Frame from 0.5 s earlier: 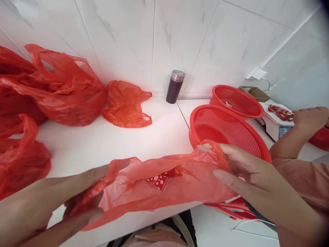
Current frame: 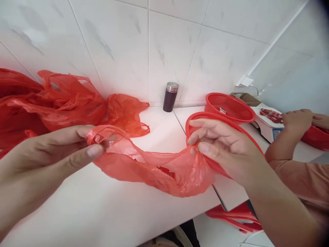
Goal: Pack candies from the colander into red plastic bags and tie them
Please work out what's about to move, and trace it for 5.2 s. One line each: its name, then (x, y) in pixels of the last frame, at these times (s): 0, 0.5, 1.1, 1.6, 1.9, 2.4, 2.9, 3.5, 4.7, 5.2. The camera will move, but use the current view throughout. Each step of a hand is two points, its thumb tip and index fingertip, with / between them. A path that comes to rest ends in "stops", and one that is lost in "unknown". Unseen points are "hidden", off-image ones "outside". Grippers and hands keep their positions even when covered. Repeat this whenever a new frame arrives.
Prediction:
red plastic bag: (154, 170) (132, 180) (121, 148) (145, 165) (139, 164) (138, 145) (142, 151) (144, 152) (143, 159) (137, 160)
right hand: (196, 146)/(188, 127) (115, 78)/(107, 77) (142, 142)/(137, 136) (145, 124)/(142, 132) (159, 135)/(165, 142) (142, 147)/(148, 141) (155, 145)/(157, 140) (158, 145)/(158, 141) (153, 149)/(159, 146) (149, 154)/(155, 151)

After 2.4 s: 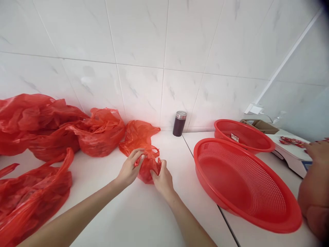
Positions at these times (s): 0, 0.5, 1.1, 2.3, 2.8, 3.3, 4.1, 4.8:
red plastic bag: (149, 168) (152, 175) (153, 176) (152, 183) (146, 184) (154, 184) (150, 191) outside
left hand: (144, 155)/(147, 155) (142, 161)/(145, 163) (137, 168)/(147, 162) (149, 169)/(148, 175) (141, 167)/(145, 175) (144, 170)/(147, 169) (148, 182)/(149, 186) outside
right hand: (152, 171)/(157, 165) (164, 170)/(166, 165) (167, 170)/(167, 167) (162, 174)/(168, 171) (158, 179)/(164, 176) (171, 163)/(177, 171) (166, 169)/(169, 171) (156, 178)/(159, 174)

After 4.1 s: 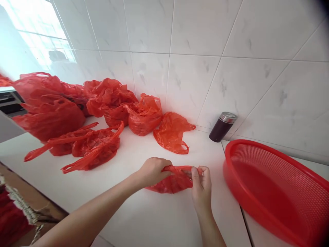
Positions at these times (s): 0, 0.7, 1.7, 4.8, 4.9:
red plastic bag: (171, 180) (81, 152) outside hidden hidden
tied red bag of candies: (97, 149) (97, 149) (97, 149) (47, 240) (46, 241)
left hand: (171, 171)/(170, 174) (80, 135)/(86, 139) (6, 194)/(3, 191) unknown
right hand: (193, 167)/(195, 171) (179, 171)/(183, 169) (178, 176)/(182, 172) stops

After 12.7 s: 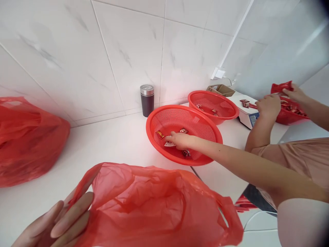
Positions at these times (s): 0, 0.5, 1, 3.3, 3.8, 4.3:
red plastic bag: hidden (162, 231) (153, 214) (152, 224) (154, 223) (155, 222)
white and red candy packet: (170, 143) (146, 191) (155, 176) (139, 202) (141, 200) (143, 198)
small red and gold candy: (160, 134) (160, 134) (160, 134) (136, 213) stops
red wrapped candies: (184, 132) (184, 132) (184, 132) (184, 132) (178, 136) (173, 140)
right hand: (177, 149)/(164, 142) (161, 200)/(130, 200) (156, 179)/(143, 178) (165, 141)/(159, 133) unknown

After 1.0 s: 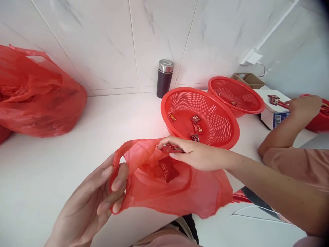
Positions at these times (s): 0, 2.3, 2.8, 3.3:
red plastic bag: (167, 180) (165, 187) stops
white and red candy packet: (170, 149) (154, 167) (156, 166) (157, 166)
small red and gold candy: (172, 117) (142, 179) stops
red wrapped candies: (197, 125) (197, 125) (194, 122) (191, 120)
left hand: (115, 165)/(113, 189) (123, 181)/(129, 152) unknown
right hand: (170, 152)/(157, 149) (183, 119)/(176, 111) unknown

